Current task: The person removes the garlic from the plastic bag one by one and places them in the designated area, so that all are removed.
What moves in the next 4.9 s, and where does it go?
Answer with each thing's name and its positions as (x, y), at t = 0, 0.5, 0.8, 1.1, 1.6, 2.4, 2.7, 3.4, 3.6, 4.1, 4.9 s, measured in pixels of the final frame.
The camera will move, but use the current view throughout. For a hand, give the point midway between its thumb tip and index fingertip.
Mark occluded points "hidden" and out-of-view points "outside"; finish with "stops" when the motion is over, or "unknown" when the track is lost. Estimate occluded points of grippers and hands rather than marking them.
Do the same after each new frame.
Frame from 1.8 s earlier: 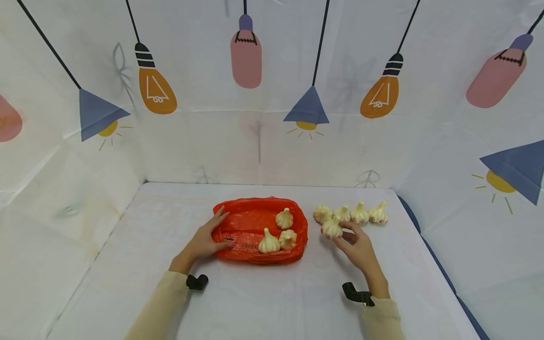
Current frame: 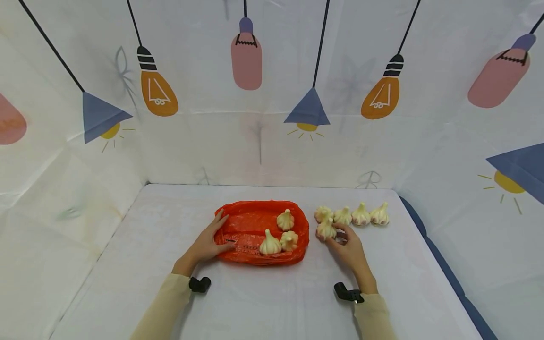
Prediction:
right hand: (332, 234) (330, 234) (331, 234) (335, 230) (327, 216) (293, 204) (286, 207) (271, 214) (266, 212) (263, 224) (267, 241)

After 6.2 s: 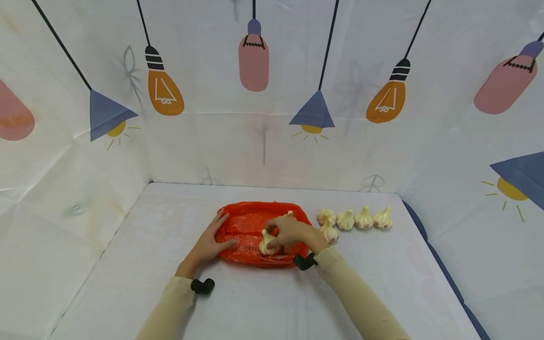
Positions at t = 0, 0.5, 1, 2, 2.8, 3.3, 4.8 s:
white garlic bulb: (269, 246) (267, 240) (268, 231) (300, 221) (326, 220) (338, 224) (350, 237)
right hand: (265, 244) (264, 240) (267, 232) (303, 220) (330, 220) (343, 224) (357, 235)

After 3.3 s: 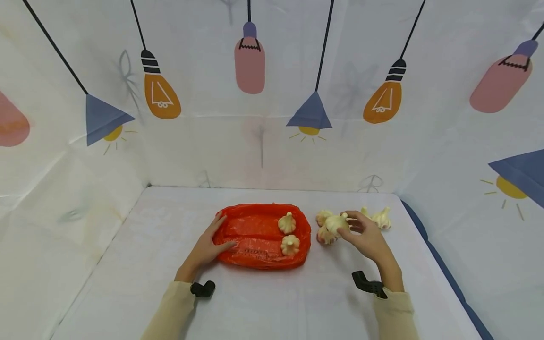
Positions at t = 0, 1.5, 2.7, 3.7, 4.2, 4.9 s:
white garlic bulb: (337, 225) (349, 238) stops
right hand: (342, 225) (356, 236) (355, 235) (355, 237) (355, 236) (359, 230)

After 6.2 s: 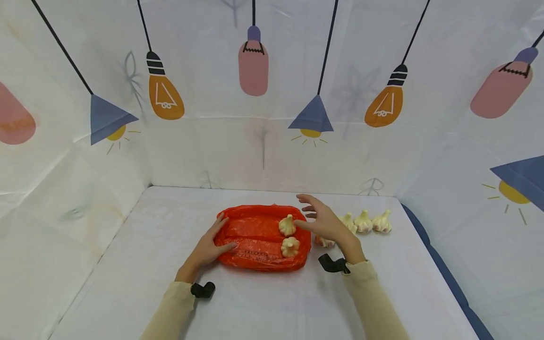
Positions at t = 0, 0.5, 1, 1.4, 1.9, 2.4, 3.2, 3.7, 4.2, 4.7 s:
white garlic bulb: (287, 226) (287, 226) (286, 225) (284, 225) (276, 226) (267, 227) stops
right hand: (296, 211) (284, 216) (281, 219) (279, 221) (276, 226) (268, 229) (268, 230) stops

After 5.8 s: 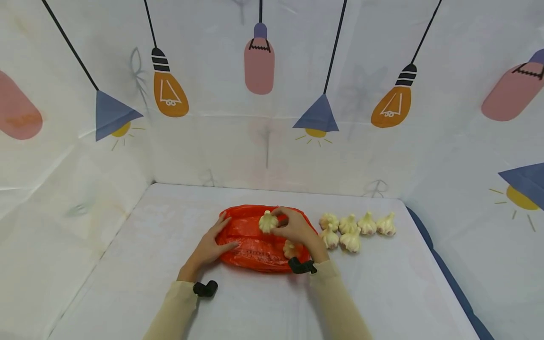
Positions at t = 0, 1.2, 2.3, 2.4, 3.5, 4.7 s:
white garlic bulb: (268, 223) (291, 215) (338, 222) (345, 224) (373, 235) (372, 245)
right hand: (271, 226) (297, 218) (346, 227) (351, 229) (381, 241) (381, 250)

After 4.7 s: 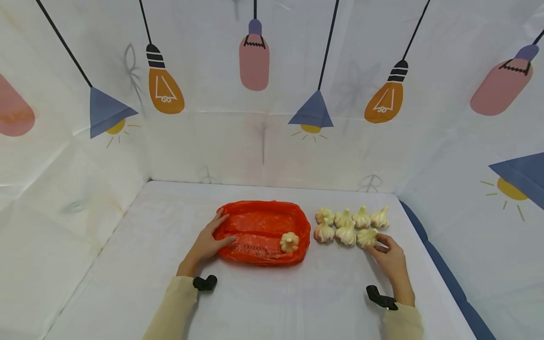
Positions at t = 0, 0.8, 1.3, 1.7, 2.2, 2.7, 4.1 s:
right hand: (374, 243) (374, 241) (376, 239) (383, 233) (379, 215) (352, 206) (279, 214)

